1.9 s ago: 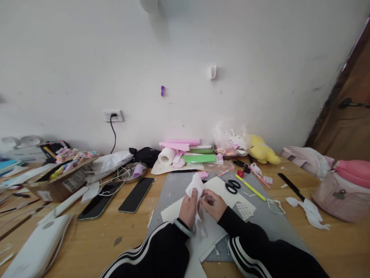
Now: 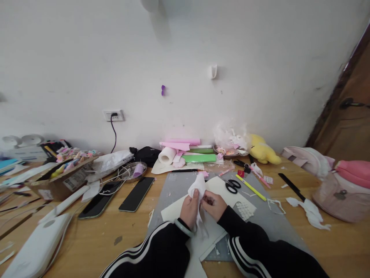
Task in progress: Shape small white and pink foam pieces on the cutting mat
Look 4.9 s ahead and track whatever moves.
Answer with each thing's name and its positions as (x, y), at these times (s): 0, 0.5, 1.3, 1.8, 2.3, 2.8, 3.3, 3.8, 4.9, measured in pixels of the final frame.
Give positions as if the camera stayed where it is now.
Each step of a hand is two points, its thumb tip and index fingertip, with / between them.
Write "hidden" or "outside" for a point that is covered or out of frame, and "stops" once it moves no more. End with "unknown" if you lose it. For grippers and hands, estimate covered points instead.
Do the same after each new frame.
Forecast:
left hand: (198, 189)/(200, 202) (198, 189)/(201, 201) (201, 190)/(203, 202) (203, 193)/(203, 191) (202, 193)/(203, 202) (200, 190)/(199, 206) stops
right hand: (202, 202)/(204, 204) (202, 202)/(202, 204) (202, 202)/(203, 203) (206, 195)/(207, 197) (203, 199)/(205, 202) (205, 199)/(205, 199) (206, 198)/(206, 199) (205, 200)/(206, 201) (205, 197)/(205, 198)

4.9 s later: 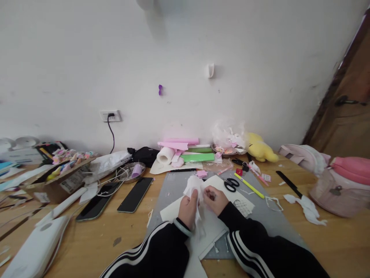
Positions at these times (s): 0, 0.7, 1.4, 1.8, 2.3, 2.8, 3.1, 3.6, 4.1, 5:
left hand: (198, 189)/(197, 206) (199, 191)/(199, 205) (196, 188)/(199, 187) stops

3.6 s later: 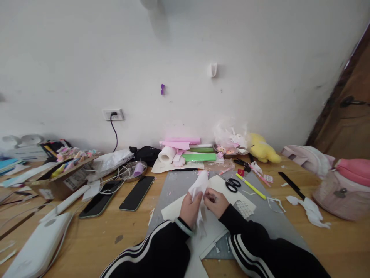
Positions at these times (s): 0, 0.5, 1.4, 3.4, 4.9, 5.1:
white tissue sheet: (199, 189) (199, 189) (199, 189) hidden (184, 190) (184, 190)

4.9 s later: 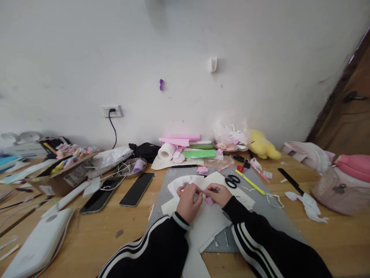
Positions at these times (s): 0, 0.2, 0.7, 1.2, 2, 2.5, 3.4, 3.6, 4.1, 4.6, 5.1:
small pink foam piece: (210, 201) (210, 201) (210, 201) (210, 201) (205, 199) (203, 195) stops
left hand: (199, 194)/(201, 196) (199, 193)/(200, 195) (205, 193)/(207, 193) (202, 190)/(200, 195) (208, 204)/(204, 196) (204, 199)/(201, 192) (203, 199)/(201, 192) (203, 199)/(201, 192) (203, 200)/(205, 189) (204, 199)/(206, 193) (204, 198)/(206, 194)
right hand: (203, 191)/(206, 195) (202, 190)/(207, 195) (203, 189)/(207, 197) (214, 181)/(214, 185) (208, 192)/(209, 193) (207, 189)/(208, 190) (206, 189)/(205, 193) (205, 191)/(204, 193) (206, 192)/(205, 194) (206, 190)/(208, 195) (205, 192)/(208, 197)

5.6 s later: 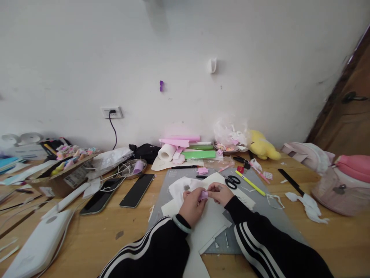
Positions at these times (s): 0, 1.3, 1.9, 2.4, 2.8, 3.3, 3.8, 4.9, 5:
small pink foam piece: (204, 195) (204, 198) (201, 196) (204, 191) (214, 195) hidden hidden hidden hidden
right hand: (205, 193)/(209, 192) (207, 196)/(206, 193) (205, 194)/(207, 195) (208, 191)/(209, 189) (216, 186)/(215, 183) (205, 191)/(205, 192) (205, 191)/(204, 192) (205, 196)/(207, 196) (204, 195)/(207, 195)

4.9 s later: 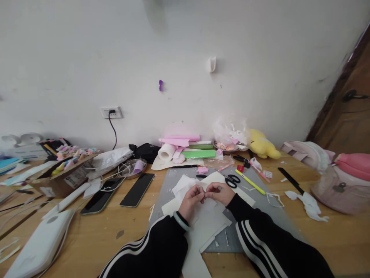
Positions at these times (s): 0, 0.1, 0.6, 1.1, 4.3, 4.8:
white tissue sheet: (184, 186) (184, 186) (184, 186) (184, 186) (191, 197) (193, 190)
right hand: (205, 194)/(207, 194) (205, 194)/(207, 194) (206, 192)/(208, 193) (205, 195)/(208, 194) (199, 206)/(198, 205) (201, 194)/(198, 196)

